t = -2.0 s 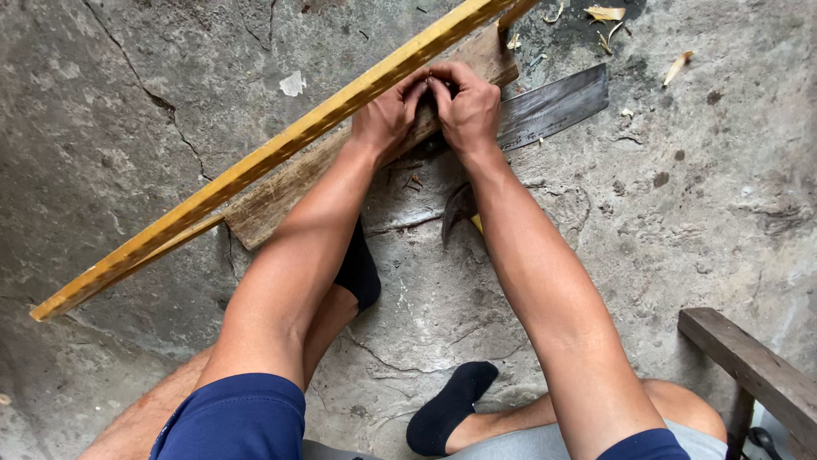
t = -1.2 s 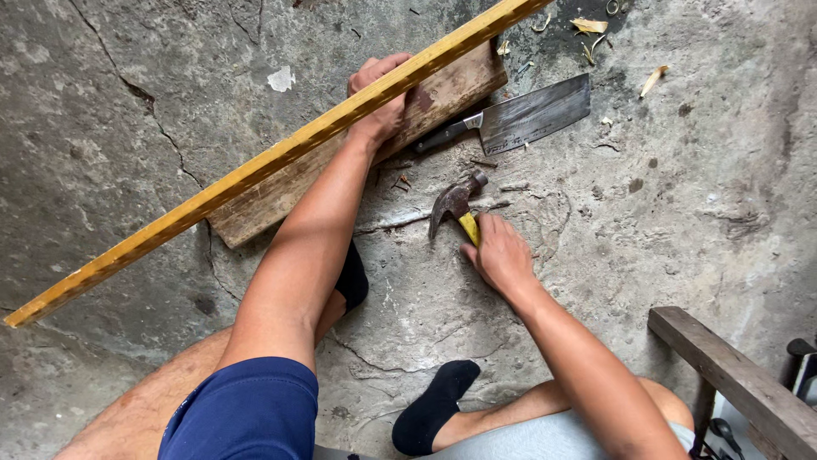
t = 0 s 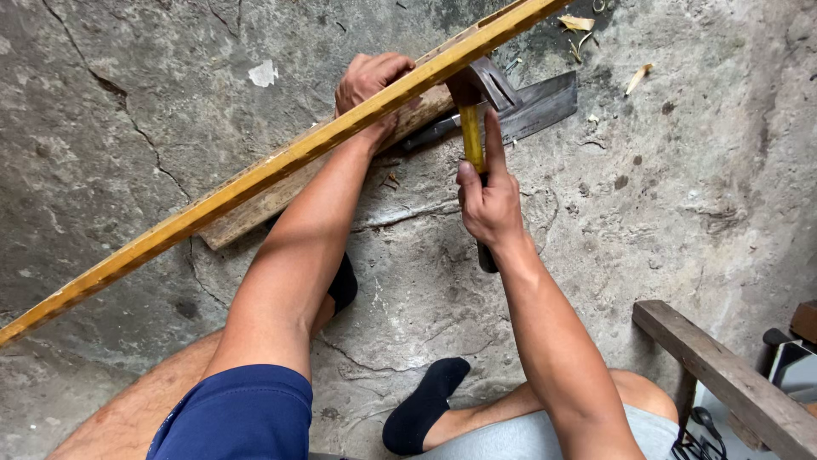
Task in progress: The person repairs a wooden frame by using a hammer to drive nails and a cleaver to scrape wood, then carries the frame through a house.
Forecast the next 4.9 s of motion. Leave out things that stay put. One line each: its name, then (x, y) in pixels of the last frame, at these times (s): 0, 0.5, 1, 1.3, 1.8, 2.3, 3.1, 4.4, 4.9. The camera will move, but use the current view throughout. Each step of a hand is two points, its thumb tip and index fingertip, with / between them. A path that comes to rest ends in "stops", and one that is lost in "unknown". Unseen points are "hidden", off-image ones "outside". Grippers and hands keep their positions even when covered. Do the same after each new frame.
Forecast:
claw hammer with yellow and black handle: (474, 147) (454, 124) (469, 131) (467, 133) (457, 130) (469, 135) (475, 130) (458, 136) (476, 131)
left hand: (423, 76)/(412, 74) (424, 76)/(411, 70) (413, 74)/(409, 70) (419, 72)/(412, 70) (412, 70)/(410, 70) (414, 74)/(413, 72) (411, 70)/(410, 65) (423, 84)/(414, 82) (424, 141)/(387, 69)
right hand: (464, 166)/(493, 117) (449, 151)/(457, 103) (464, 163)/(481, 116) (455, 158)/(473, 110) (453, 154)/(456, 108) (461, 161)/(469, 118) (462, 154)/(475, 110) (454, 160)/(457, 119) (461, 158)/(473, 120)

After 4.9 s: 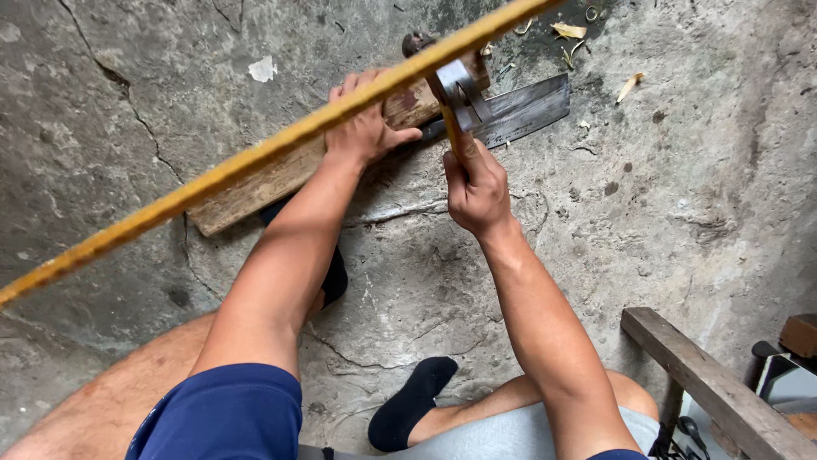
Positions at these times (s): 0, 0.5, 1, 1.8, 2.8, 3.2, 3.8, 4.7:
claw hammer with yellow and black handle: (452, 125) (457, 130) (453, 131) (444, 139) (461, 127) (464, 130) (451, 123) (488, 191)
right hand: (450, 158)/(459, 119) (452, 159)/(464, 125) (451, 153)/(456, 117) (449, 161)/(452, 124) (454, 156)/(455, 122) (454, 150)/(461, 113) (446, 145)/(452, 103) (485, 215)/(494, 172)

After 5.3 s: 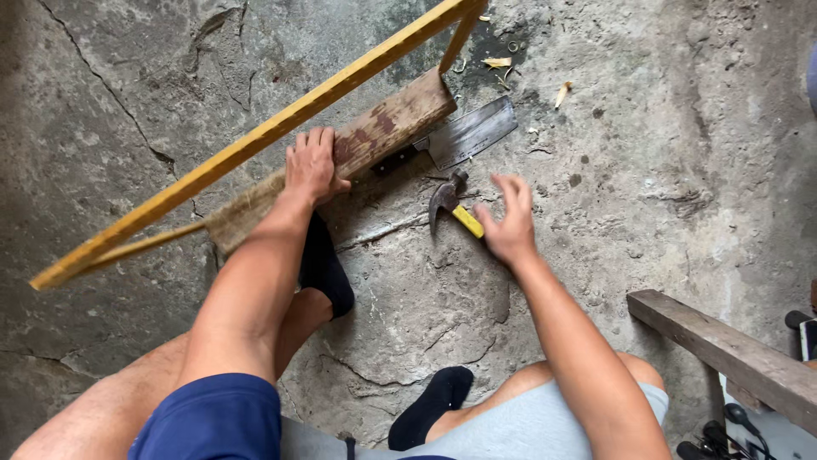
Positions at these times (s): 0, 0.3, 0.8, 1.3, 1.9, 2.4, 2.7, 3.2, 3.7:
yellow wooden frame with plank: (332, 156) (384, 134) (511, 138) (566, 155) (547, 160) (525, 179) (602, 164) (596, 177) (565, 170)
left hand: (349, 187)/(332, 130) (390, 170)/(405, 112) (464, 143)/(497, 97) (511, 98)/(513, 106) (526, 115)/(527, 120) (515, 143)/(515, 139) (512, 144)/(513, 116) (513, 148)/(505, 131) (507, 146)/(512, 145)
right hand: (477, 204)/(494, 173) (655, 87)/(692, 28) (811, 165)/(750, 174) outside/(781, 272) outside unknown

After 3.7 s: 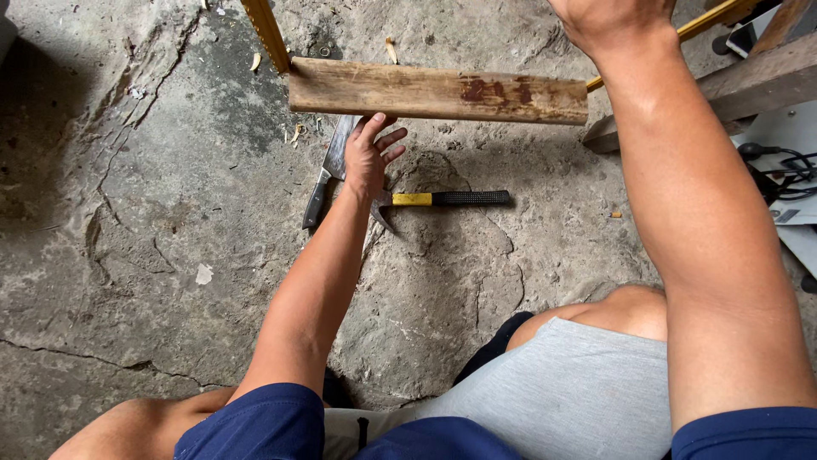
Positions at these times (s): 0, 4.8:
yellow wooden frame with plank: (437, 93) (380, 116)
left hand: (377, 115)/(386, 113) (415, 136)/(410, 127)

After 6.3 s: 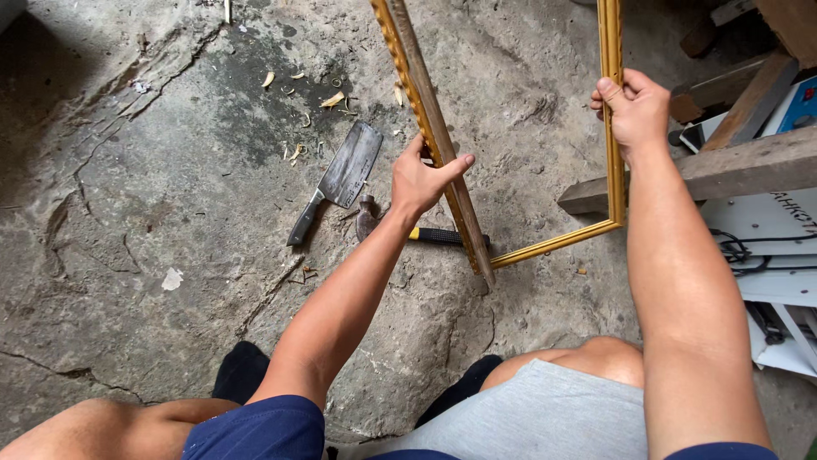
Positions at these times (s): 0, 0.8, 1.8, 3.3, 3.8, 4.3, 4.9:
yellow wooden frame with plank: (431, 121) (434, 137) (439, 142) (214, 168) (212, 181) (208, 192) (209, 196)
left hand: (468, 158)/(437, 132) (462, 166)/(447, 161) (461, 164)/(444, 158) (184, 249)/(165, 227) (185, 246)/(148, 204) (167, 242)/(150, 206) (169, 235)/(148, 207)
right hand: (598, 77)/(597, 76) (592, 90)/(589, 92) (592, 91)/(589, 91) unknown

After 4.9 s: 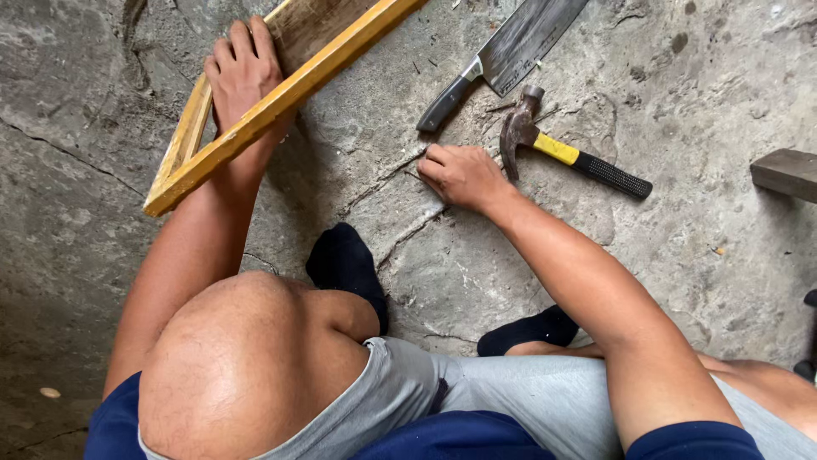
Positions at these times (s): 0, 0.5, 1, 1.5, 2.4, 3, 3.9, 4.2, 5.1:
yellow wooden frame with plank: (332, 32) (329, 25) (329, 25) (329, 25) (329, 25) (329, 25) (329, 25) (329, 25) outside
claw hammer with yellow and black handle: (564, 153) (564, 153) (564, 153) (555, 152) (433, 144) (422, 137) (445, 123) (452, 123) (411, 106)
small nail: hidden (426, 146) (427, 153) (381, 93) (381, 85) (377, 88) hidden hidden hidden
left hand: (268, 69)/(247, 21) (412, 149)/(413, 139) (418, 156)/(420, 152) (376, 101)/(373, 94) (375, 90)/(364, 89) (374, 91)/(357, 97) (376, 93)/(359, 97) (358, 88)/(353, 76) (255, 41)/(211, 5)
right hand: (421, 171)/(421, 168) (431, 156)/(436, 151) (431, 156)/(445, 141) (543, 163)/(557, 141) (428, 155)/(434, 118) (421, 151)/(423, 114) (437, 131)/(443, 99) (447, 134)/(450, 93) (408, 130)/(404, 117)

